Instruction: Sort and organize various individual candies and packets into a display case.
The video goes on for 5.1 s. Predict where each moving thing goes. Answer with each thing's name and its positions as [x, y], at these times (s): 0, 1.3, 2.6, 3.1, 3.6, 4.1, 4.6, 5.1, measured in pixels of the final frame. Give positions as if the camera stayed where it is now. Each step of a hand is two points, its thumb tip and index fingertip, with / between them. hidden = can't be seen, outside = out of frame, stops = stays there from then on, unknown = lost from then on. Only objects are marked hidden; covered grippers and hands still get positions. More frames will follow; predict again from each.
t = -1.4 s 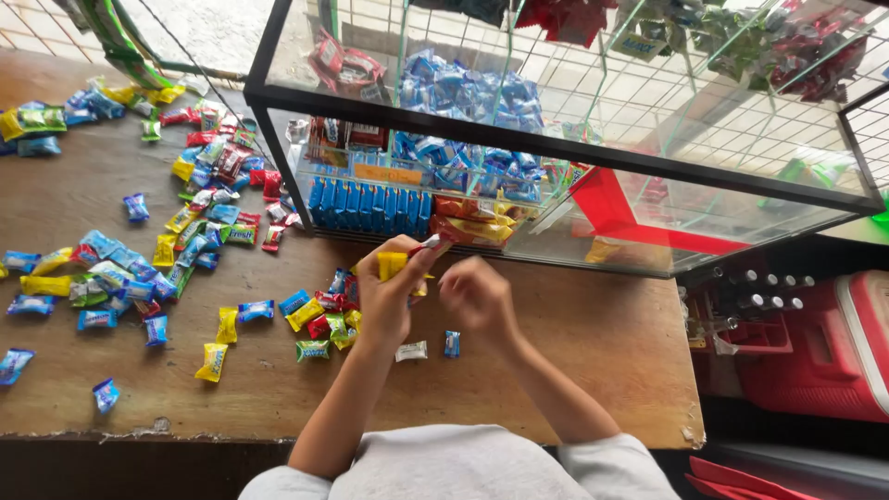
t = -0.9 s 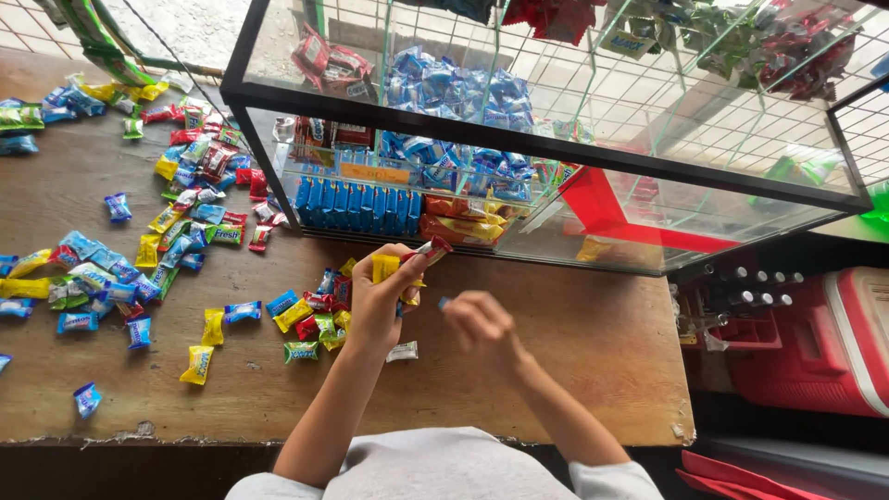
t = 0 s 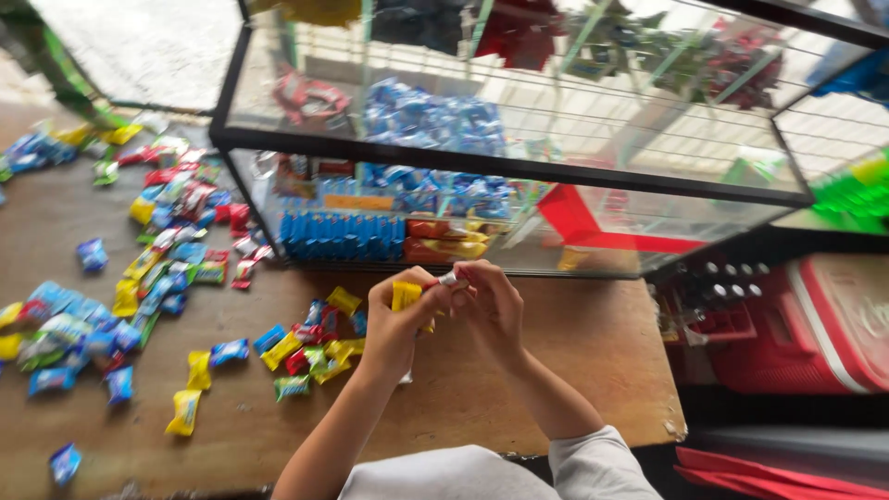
handful of mixed candies: [411, 300] [400, 353] [385, 338] [390, 334] [391, 341] [382, 348] [357, 350] [352, 369]
red and white candy: [449, 278] [543, 279] hidden hidden hidden hidden hidden hidden
left hand: [442, 290]/[441, 294] [401, 320]/[416, 333] [380, 308]/[403, 306] [377, 319]/[398, 310] [392, 327]/[401, 305] [397, 336]/[397, 324] [397, 335]/[386, 324] [383, 344]/[374, 347]
right hand: [463, 295]/[459, 265] [537, 285]/[553, 276] [446, 318]/[440, 305] [398, 373]/[375, 365] [404, 328]/[405, 317] [420, 328]/[401, 313] [414, 317]/[405, 314] [415, 312]/[404, 316]

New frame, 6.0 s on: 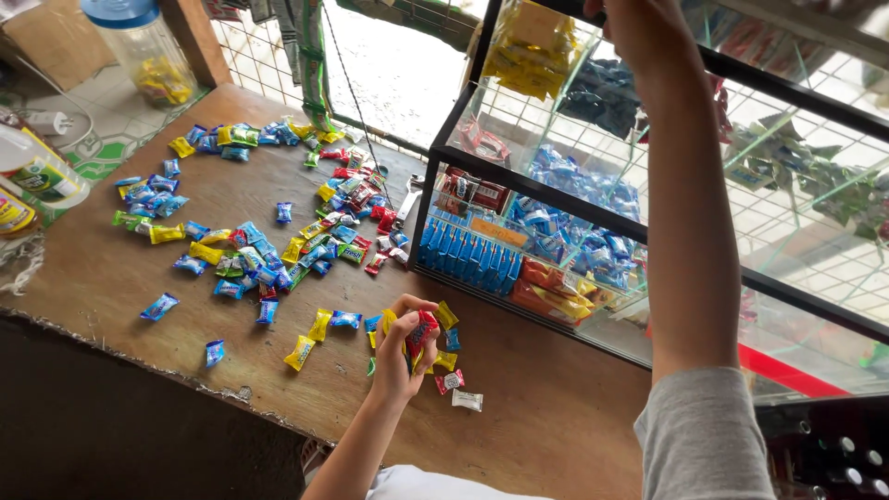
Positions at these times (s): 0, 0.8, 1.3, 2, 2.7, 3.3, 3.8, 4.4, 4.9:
handful of mixed candies: [411, 340] [445, 350] [446, 355] [456, 343] [461, 348] [437, 332] [454, 336] [459, 329] [454, 334]
yellow wrapped candy: [389, 322] [434, 332] [438, 338] [464, 345] [566, 178] hidden hidden hidden hidden
red wrapped candy: [424, 329] [460, 351] [462, 357] [472, 347] [482, 337] [462, 311] [489, 322] hidden hidden
blue wrapped candy: hidden hidden hidden hidden hidden [432, 318] [458, 333] [464, 323] [462, 317]
left hand: [412, 314]/[427, 311] [459, 339]/[463, 339] [463, 347]/[466, 346] [492, 351]/[476, 334] [470, 329]/[470, 334] [448, 322]/[446, 310] [461, 340]/[468, 328] [467, 329]/[469, 316] [457, 330]/[459, 317]
right hand: outside/[594, 3] [735, 36]/[729, 39] [540, 283]/[538, 268] [474, 339]/[473, 333] [585, 189]/[596, 202] [485, 218]/[482, 205] [478, 335]/[492, 307] outside [616, 137]/[620, 134]

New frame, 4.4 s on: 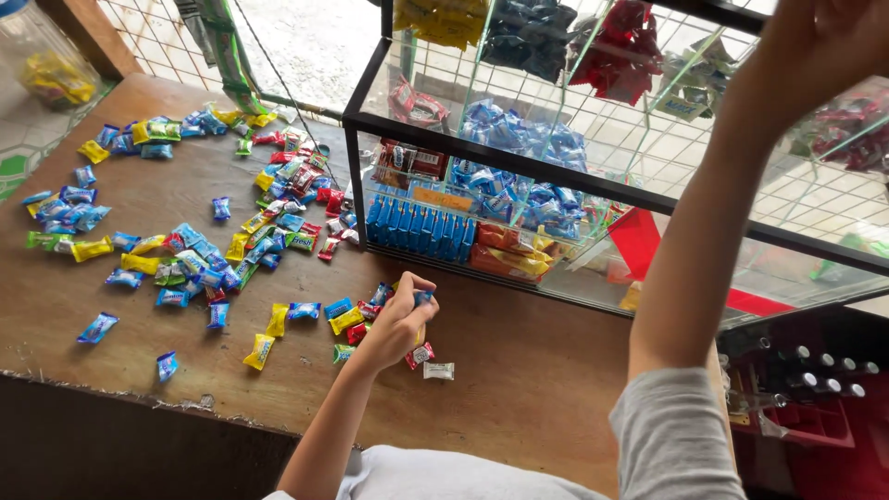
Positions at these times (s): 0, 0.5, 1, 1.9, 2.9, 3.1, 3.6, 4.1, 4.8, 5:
handful of mixed candies: [420, 303] [413, 309] [345, 309] [368, 313] [426, 298] [436, 295] hidden hidden hidden hidden
blue wrapped candy: [424, 296] [418, 290] [347, 293] [377, 294] [462, 283] [494, 284] hidden hidden hidden hidden
yellow wrapped candy: hidden hidden hidden hidden hidden hidden [432, 236] [467, 245] [483, 333] [488, 364]
blue wrapped candy: hidden hidden hidden hidden hidden hidden [414, 259] [409, 273] [417, 321] [420, 333]
left hand: [428, 301]/[429, 289] [416, 304]/[415, 291] [349, 311]/[343, 304] [378, 305]/[376, 301] [458, 287]/[448, 285] [475, 283]/[467, 291] [408, 215]/[433, 212] [408, 216]/[447, 215] [490, 346]/[493, 336] [470, 365]/[476, 368]
right hand: outside [536, 78]/[539, 73] unknown

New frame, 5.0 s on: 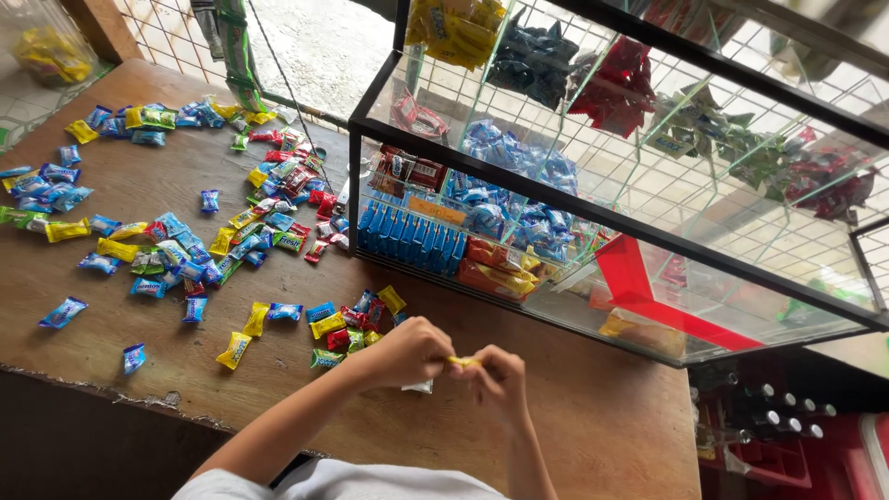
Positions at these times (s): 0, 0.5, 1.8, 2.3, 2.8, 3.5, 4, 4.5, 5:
yellow wrapped candy: [461, 362] [441, 379] [466, 359] [528, 202] hidden hidden hidden hidden hidden
blue wrapped candy: [396, 327] [399, 358] [377, 293] [358, 321] [366, 324] [456, 290] [502, 209] [497, 200] hidden
left hand: [443, 362]/[449, 366] [426, 334]/[433, 350] [377, 295]/[345, 245] [357, 329]/[355, 316] [365, 333]/[362, 317] [441, 290]/[428, 267] [457, 218]/[464, 205] [459, 227]/[468, 204] [459, 232]/[469, 204]
right hand: [470, 362]/[469, 369] [449, 382]/[464, 406] [490, 371]/[471, 390] [536, 227]/[534, 231] unknown

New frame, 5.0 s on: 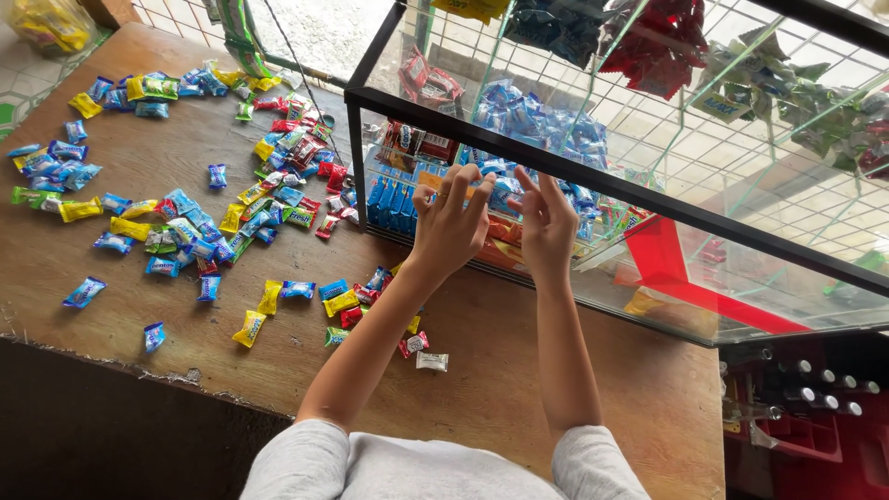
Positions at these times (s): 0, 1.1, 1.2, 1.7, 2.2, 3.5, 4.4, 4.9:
handful of mostly yellow candies: hidden hidden hidden [355, 295] [358, 331] [165, 330] [240, 357] [376, 379]
green wrapped candy: hidden hidden hidden hidden hidden [202, 335] [365, 238] [511, 235]
red wrapped candy: hidden hidden hidden hidden [369, 343] [197, 319] [285, 322] [416, 342]
left hand: [478, 208]/[490, 177] [395, 334]/[393, 292] [385, 327]/[391, 295] [374, 291]/[372, 276] [349, 304]/[358, 288] [177, 309]/[180, 308] [273, 340]/[259, 348] [398, 356]/[383, 364]
right hand: [531, 188]/[540, 155] [392, 340]/[407, 298] [386, 340]/[399, 300] [403, 340]/[413, 302] [375, 372]/[381, 358] [205, 318]/[209, 312] [371, 252]/[374, 234] [521, 251]/[535, 240]

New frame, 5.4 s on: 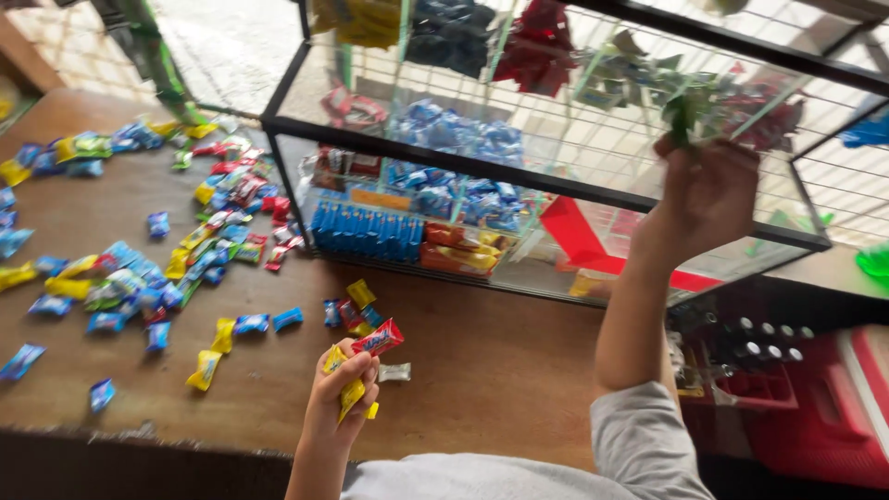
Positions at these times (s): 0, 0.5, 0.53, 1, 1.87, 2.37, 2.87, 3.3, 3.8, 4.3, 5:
handful of mostly yellow candies: [344, 381] [372, 379] [370, 380] [364, 386] [363, 376] [386, 355] [374, 340] [379, 315] [371, 319] [343, 310] [291, 297]
green wrapped candy: [681, 117] outside outside hidden hidden hidden hidden hidden hidden hidden hidden
red wrapped candy: [379, 339] [409, 345] [407, 345] [401, 349] [400, 340] [426, 324] [412, 307] [420, 284] [402, 279] hidden hidden
left hand: [362, 357]/[350, 365] [393, 357]/[382, 363] [390, 357]/[380, 363] [385, 364]/[373, 366] [382, 355]/[369, 359] [408, 334]/[397, 342] [391, 319]/[382, 325] [413, 304]/[401, 309] [400, 300]/[376, 309] [342, 269]/[343, 286] [255, 291]/[282, 277]
right hand: [684, 153]/[703, 154] [853, 10]/[861, 3] [852, 9]/[862, 1] [798, 22]/[807, 6] [710, 38]/[706, 55] unknown

